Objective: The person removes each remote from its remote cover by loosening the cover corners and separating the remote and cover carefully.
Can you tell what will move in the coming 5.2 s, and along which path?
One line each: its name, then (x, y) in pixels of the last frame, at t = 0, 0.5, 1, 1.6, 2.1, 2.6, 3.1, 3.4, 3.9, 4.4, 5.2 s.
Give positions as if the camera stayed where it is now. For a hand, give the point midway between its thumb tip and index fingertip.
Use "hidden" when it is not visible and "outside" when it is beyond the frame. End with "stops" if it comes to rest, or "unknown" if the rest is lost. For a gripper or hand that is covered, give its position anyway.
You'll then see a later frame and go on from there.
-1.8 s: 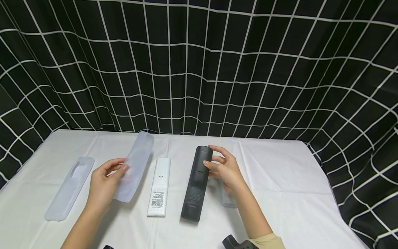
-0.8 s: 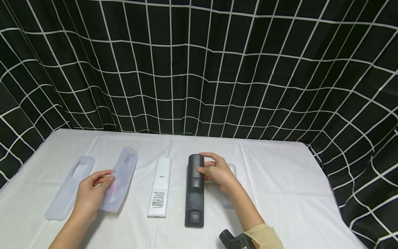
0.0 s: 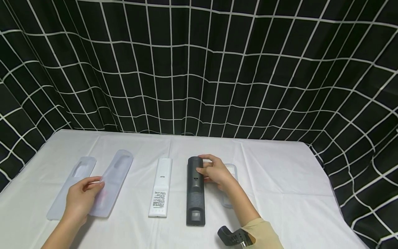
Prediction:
long translucent remote cover: (113, 183) (108, 185) (106, 186) stops
left hand: (120, 176) (115, 178) (115, 180) (113, 182) (110, 183) (109, 184) (111, 181) (115, 179) (133, 171) (157, 165) (193, 162)
right hand: (206, 160) (206, 161) (205, 161) (206, 161) (207, 162) (208, 163) (213, 161) (218, 159) (227, 156) (236, 155) (241, 156)

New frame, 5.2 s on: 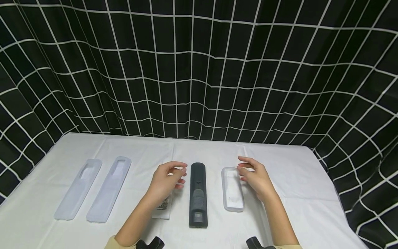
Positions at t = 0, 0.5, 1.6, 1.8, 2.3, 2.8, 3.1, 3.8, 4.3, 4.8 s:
left hand: (196, 165) (212, 164) (229, 166) (230, 167) (230, 167) (231, 165) (233, 165) (233, 163) (233, 161) (233, 160)

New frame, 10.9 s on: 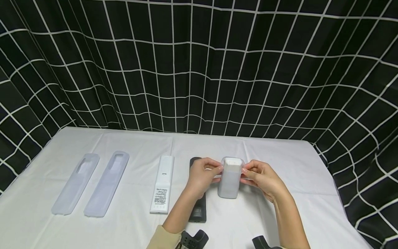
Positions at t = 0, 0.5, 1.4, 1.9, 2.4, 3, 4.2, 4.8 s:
short white remote: (231, 178) (231, 177) (232, 177) (232, 177) (233, 178) (235, 176) (237, 165) (235, 162)
short translucent remote cover: (230, 179) (230, 179) (231, 179) (231, 179) (232, 179) (234, 177) (235, 166) (233, 163)
right hand: (246, 167) (245, 168) (248, 159) (245, 159) (243, 159) (246, 158) (255, 153) (255, 153)

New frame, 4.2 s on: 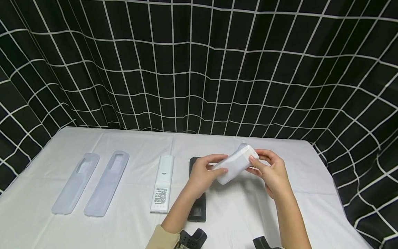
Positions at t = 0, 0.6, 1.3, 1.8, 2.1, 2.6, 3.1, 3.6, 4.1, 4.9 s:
short white remote: (236, 165) (235, 162) (231, 163) (228, 161) (228, 161) (227, 163) (225, 162) (227, 163) (227, 162) (228, 159)
short translucent remote cover: (234, 165) (233, 163) (228, 163) (227, 161) (226, 161) (225, 164) (223, 163) (225, 163) (224, 162) (225, 159)
left hand: (233, 160) (230, 157) (225, 153) (226, 153) (226, 157) (225, 160) (222, 159) (222, 159) (221, 157) (214, 149)
right hand: (255, 153) (255, 153) (248, 157) (248, 157) (247, 158) stops

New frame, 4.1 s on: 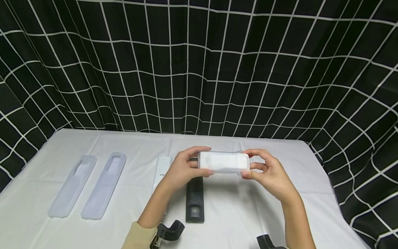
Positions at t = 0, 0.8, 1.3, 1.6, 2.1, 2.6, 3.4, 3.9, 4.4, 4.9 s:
left hand: (219, 157) (212, 149) (209, 150) (208, 151) (204, 150) (205, 149) (210, 148) stops
right hand: (246, 161) (246, 159) (245, 160) (246, 160) (245, 160) (247, 158) (247, 152) stops

